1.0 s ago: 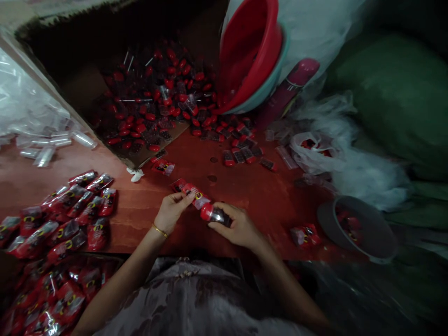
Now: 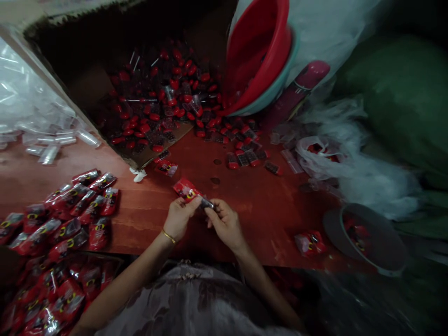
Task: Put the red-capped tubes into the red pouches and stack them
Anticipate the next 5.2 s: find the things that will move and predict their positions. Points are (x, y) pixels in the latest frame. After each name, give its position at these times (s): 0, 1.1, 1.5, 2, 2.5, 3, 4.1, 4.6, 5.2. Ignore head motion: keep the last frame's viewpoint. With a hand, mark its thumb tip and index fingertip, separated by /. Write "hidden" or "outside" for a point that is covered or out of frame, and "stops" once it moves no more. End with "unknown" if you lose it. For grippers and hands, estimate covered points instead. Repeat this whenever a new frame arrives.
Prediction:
red printed pouch: (190, 192) (129, 200) stops
red printed pouch: hidden (184, 191) (187, 189) (197, 193) (192, 196) (194, 198) (198, 202) (196, 194) (187, 192)
red-capped tube: hidden (217, 182) (224, 191) (224, 191) (224, 191) (224, 202) (211, 215) (209, 208) (199, 202)
left hand: (203, 198)/(202, 200) (188, 198)/(183, 184) (190, 195)/(191, 188) (195, 196)/(194, 194) (196, 195)/(193, 196) (194, 190)/(192, 195) (200, 199)/(198, 198) (204, 200)/(201, 201) (197, 196)/(195, 199)
right hand: (206, 207)/(206, 205) (218, 191)/(222, 177) (208, 198)/(206, 190) (204, 195)/(204, 206) (208, 197)/(202, 202) (228, 205)/(223, 202) (215, 211)/(212, 217) (215, 205)/(210, 213) (198, 205)/(200, 205)

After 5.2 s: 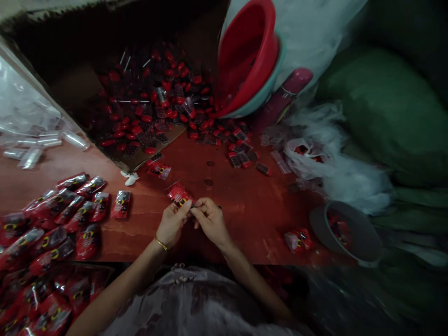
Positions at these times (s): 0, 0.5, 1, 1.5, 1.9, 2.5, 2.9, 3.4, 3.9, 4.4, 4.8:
red printed pouch: hidden (180, 193) (180, 193) (185, 193) (189, 195) (187, 194) (191, 194) (190, 199) (195, 202) (191, 195) (190, 195)
red-capped tube: hidden (232, 159) (217, 188) (220, 192) (220, 192) (219, 190) (218, 210) (207, 216) (212, 215) (208, 209) (207, 208)
left hand: (191, 200)/(189, 203) (69, 206)/(91, 194) (186, 197)/(187, 188) (184, 194)/(186, 187) (193, 198)/(191, 192) (185, 190)/(179, 196) (187, 191)/(183, 196) (188, 194)/(185, 197) (193, 198)/(193, 196) (200, 203)/(198, 201) (202, 202)/(199, 202)
right hand: (192, 208)/(194, 208) (229, 166)/(232, 157) (216, 199)/(220, 186) (199, 204)/(197, 195) (197, 196)/(193, 204) (217, 194)/(224, 185) (220, 212)/(218, 211) (210, 218)/(210, 217) (210, 217)/(209, 216) (208, 211)/(204, 212) (202, 211)/(202, 209)

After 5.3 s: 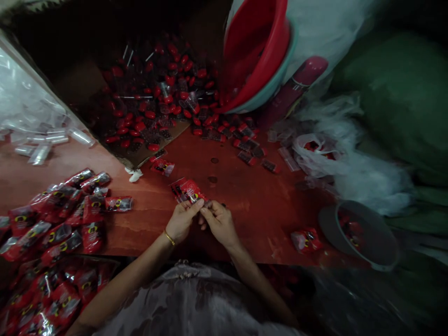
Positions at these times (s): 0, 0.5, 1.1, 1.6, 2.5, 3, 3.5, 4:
red printed pouch: (192, 193) (109, 195) (116, 190) stops
red printed pouch: hidden (181, 190) (184, 188) (191, 187) (194, 193) (185, 193) (186, 193) (189, 195)
red-capped tube: hidden hidden (237, 188) (232, 190) (235, 192) (218, 194) (221, 202) (225, 202)
left hand: (202, 201)/(202, 209) (106, 196)/(121, 189) (187, 195)/(187, 189) (194, 197)/(189, 183) (195, 190)/(190, 191) (183, 187)/(181, 190) (184, 189)/(181, 193) (187, 190)/(183, 195)
right hand: (200, 207)/(203, 215) (235, 159)/(238, 152) (219, 204)/(215, 196) (200, 192)/(195, 197) (228, 192)/(237, 186) (219, 204)/(224, 183) (224, 207)/(221, 196) (228, 210)/(224, 198)

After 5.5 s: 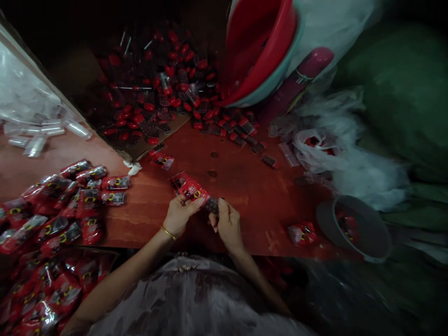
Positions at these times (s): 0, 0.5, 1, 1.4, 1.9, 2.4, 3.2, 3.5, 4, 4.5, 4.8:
red printed pouch: (194, 191) (189, 188) (197, 188) (188, 189) (181, 188) (123, 193) (138, 181) stops
red-capped tube: (211, 204) (204, 205) (205, 204) (201, 204) (193, 200) hidden hidden hidden hidden hidden hidden
red printed pouch: (163, 161) (163, 161) (163, 161) (163, 161) (163, 161) (163, 161) (163, 161) (162, 163) (165, 162) (180, 188) (182, 187)
red-capped tube: hidden hidden hidden hidden hidden hidden (211, 148) (208, 162) stops
left hand: (205, 199)/(200, 196) (205, 197)/(205, 202) (203, 197)/(205, 205) (202, 197)/(204, 202) (193, 195)/(198, 204) (108, 191)/(126, 185) (189, 192)/(188, 181) (190, 194)/(186, 181) (174, 203)/(173, 192) (132, 170)/(128, 170) (130, 168)/(132, 169)
right hand: (221, 199)/(213, 217) (211, 203)/(203, 214) (215, 198)/(204, 210) (208, 199)/(197, 209) (193, 205)/(191, 213) (193, 182)/(190, 181) (210, 152)/(210, 143) (170, 156)/(178, 151) (172, 161)/(174, 160) (189, 184)/(193, 178) (202, 186)/(202, 184)

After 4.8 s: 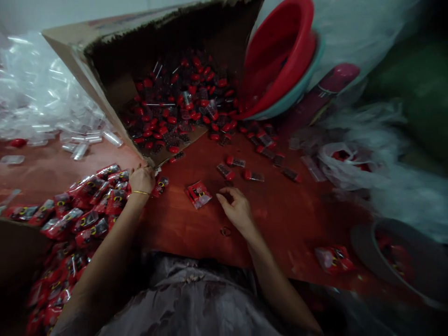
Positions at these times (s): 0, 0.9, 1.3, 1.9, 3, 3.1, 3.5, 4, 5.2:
red-capped tube: (225, 172) (225, 172) (225, 172) (226, 171) (228, 212) (222, 215) (221, 215) (222, 211) (215, 204)
left hand: (153, 173)/(153, 175) (200, 196)/(202, 190) (207, 197)/(207, 194) (198, 187)/(194, 192) (200, 191)/(200, 194) (203, 192)/(203, 194) (201, 193)/(200, 194) (211, 200)/(206, 194) (211, 197)/(210, 197)
right hand: (219, 194)/(218, 193) (210, 201)/(211, 192) (213, 197)/(207, 204) (233, 175)/(222, 166) (228, 217)/(229, 204) (224, 222)/(225, 208) (221, 222)/(222, 208) (217, 216)/(219, 204) (206, 206)/(210, 193)

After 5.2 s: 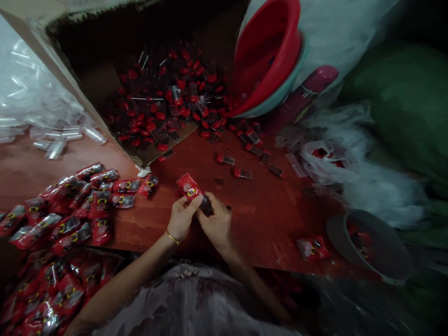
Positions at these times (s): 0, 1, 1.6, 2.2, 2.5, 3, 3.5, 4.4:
red printed pouch: (190, 189) (100, 207) hidden hidden hidden hidden hidden hidden
red-capped tube: (243, 174) (243, 174) (231, 186) (237, 187) (237, 187) (234, 188) (225, 204) (214, 214)
red printed pouch: hidden (188, 193) (190, 193) (195, 185) (196, 197) (196, 194) (196, 194) (200, 195)
left hand: (201, 197)/(201, 196) (110, 205)/(124, 202) (192, 195)/(193, 186) (197, 195)/(194, 185) (201, 197)/(199, 198) (197, 188)/(194, 192) (195, 187)/(193, 192) (207, 202)/(203, 197)
right hand: (197, 205)/(200, 192) (202, 197)/(199, 195) (228, 191)/(231, 178) (203, 193)/(198, 198) (204, 197)/(203, 209) (237, 194)/(237, 181) (233, 207)/(227, 205) (224, 209)/(216, 211)

